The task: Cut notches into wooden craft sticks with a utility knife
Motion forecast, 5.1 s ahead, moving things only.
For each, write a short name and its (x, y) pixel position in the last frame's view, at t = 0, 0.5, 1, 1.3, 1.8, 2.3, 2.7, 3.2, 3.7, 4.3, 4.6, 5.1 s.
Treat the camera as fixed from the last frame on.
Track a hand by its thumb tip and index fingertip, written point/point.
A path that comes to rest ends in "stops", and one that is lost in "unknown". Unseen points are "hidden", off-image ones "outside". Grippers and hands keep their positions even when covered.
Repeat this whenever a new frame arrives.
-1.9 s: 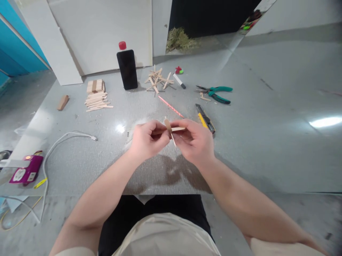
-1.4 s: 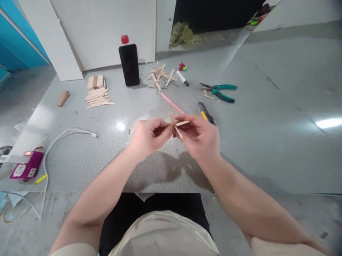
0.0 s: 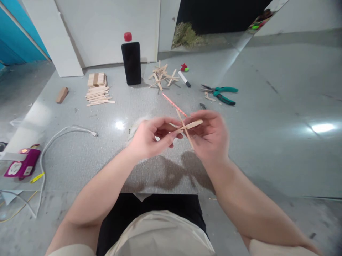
left hand: (177, 136)/(181, 125) (181, 140)/(182, 123) (186, 139)/(178, 128) (187, 140)/(179, 130) (185, 135)/(183, 130) (181, 135)/(185, 127) (179, 134)/(183, 125) (180, 137)/(181, 127) (179, 138)/(179, 128) (176, 139)/(177, 124) stops
right hand: (183, 131)/(192, 118) (180, 131)/(183, 128) (180, 132)/(182, 131) (181, 137)/(187, 130) (183, 136)/(184, 137) (187, 133)/(191, 138) (185, 132)/(190, 134) (185, 134)/(190, 135) (186, 136)/(189, 135) (178, 140)/(190, 125) (188, 133)/(190, 129) (192, 140)/(195, 121)

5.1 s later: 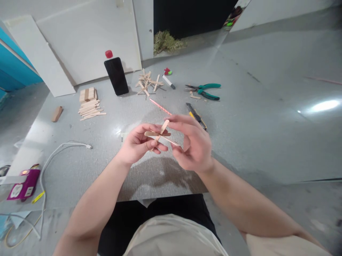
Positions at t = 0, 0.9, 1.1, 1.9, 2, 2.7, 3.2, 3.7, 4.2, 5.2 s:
interlocked craft stick cross: (160, 135) (160, 132) (159, 130) (159, 129) (159, 128) (159, 131) (158, 130) (159, 131) (158, 130) (157, 129)
left hand: (157, 143)/(157, 133) (159, 141)/(157, 128) (161, 141)/(158, 129) (160, 140)/(158, 126) (160, 140)/(158, 125) (159, 139)/(158, 128) (161, 138)/(159, 129) (160, 138)/(156, 130) (159, 136)/(156, 127) (145, 128)/(145, 113)
right hand: (172, 144)/(167, 128) (169, 138)/(164, 135) (170, 137)/(164, 134) (171, 133)/(169, 133) (171, 133)/(169, 133) (170, 135)/(168, 136) (168, 136)/(166, 138) (168, 139)/(164, 140) (167, 138)/(165, 132) (164, 125)/(165, 122)

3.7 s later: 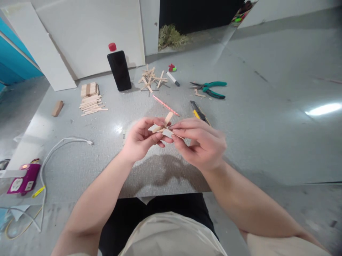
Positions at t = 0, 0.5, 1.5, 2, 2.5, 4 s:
interlocked craft stick cross: (164, 128) (163, 127) (161, 126) (162, 116) (143, 89) hidden
left hand: (165, 135)/(161, 126) (164, 132)/(161, 123) (148, 124)/(149, 109) (137, 117)/(136, 113) (126, 114)/(123, 112) unknown
right hand: (173, 136)/(170, 137) (172, 135)/(171, 128) (168, 122)/(169, 119) (166, 111)/(167, 106) (142, 83)/(145, 78) unknown

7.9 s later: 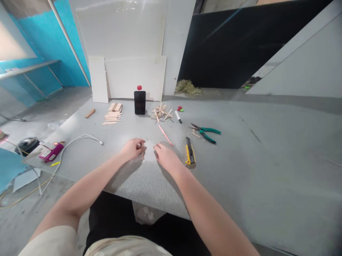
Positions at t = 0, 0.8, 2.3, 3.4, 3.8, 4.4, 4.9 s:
small stack of craft sticks: (143, 151) (138, 156) (141, 158) stops
left hand: (146, 147)/(145, 143) (141, 153)/(141, 148) (136, 135)/(136, 130) (137, 144)/(141, 144) (140, 148)/(146, 143) (135, 157)/(145, 148) (135, 153)/(140, 156)

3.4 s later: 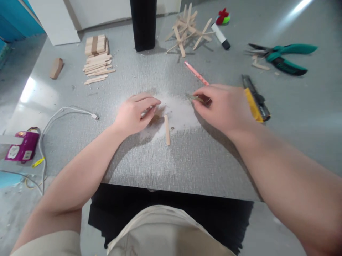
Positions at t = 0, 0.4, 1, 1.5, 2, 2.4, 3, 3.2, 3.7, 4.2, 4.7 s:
pink pencil: (197, 73) (197, 73) (197, 73) (197, 73) (197, 73) (197, 73) (197, 73) (197, 76) (274, 80) (182, 111) (182, 103)
small stack of craft sticks: (167, 130) (168, 131) (163, 129) (164, 133) (165, 122) (165, 120) (165, 119) (164, 120) (163, 119) (167, 122) (167, 124)
left hand: (154, 108)/(160, 107) (159, 113)/(168, 102) (155, 131)/(173, 112) (155, 125)/(166, 127) (164, 126)/(168, 121) (164, 128)/(164, 122) (163, 130)/(166, 121) (163, 130)/(165, 122) (162, 131)/(165, 121) (164, 128)/(168, 119) (163, 128)/(168, 119)
right hand: (196, 101)/(191, 101) (191, 104)/(185, 98) (167, 131)/(163, 132) (168, 129)/(164, 131) (172, 125)/(162, 120) (172, 124)/(164, 119) (202, 93)/(195, 87) (215, 88)/(205, 91) (196, 90)/(193, 96) (172, 113)/(168, 115) (173, 116)/(166, 112)

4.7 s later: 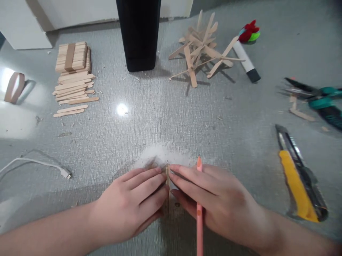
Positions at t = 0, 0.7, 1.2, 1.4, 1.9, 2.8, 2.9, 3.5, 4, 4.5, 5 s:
pink pencil: (200, 208) (202, 222) (204, 231) (203, 230) (204, 232) (205, 231) (204, 231) (205, 234) (206, 233) hidden outside
right hand: (179, 188)/(168, 178) (179, 187)/(167, 178) (177, 191)/(168, 178) (172, 198)/(170, 178) (171, 197)/(169, 177) (172, 197)/(169, 178) (172, 197)/(169, 178) (183, 185)/(167, 178) (180, 184)/(169, 182) (228, 189)/(203, 193) (185, 199)/(199, 217)

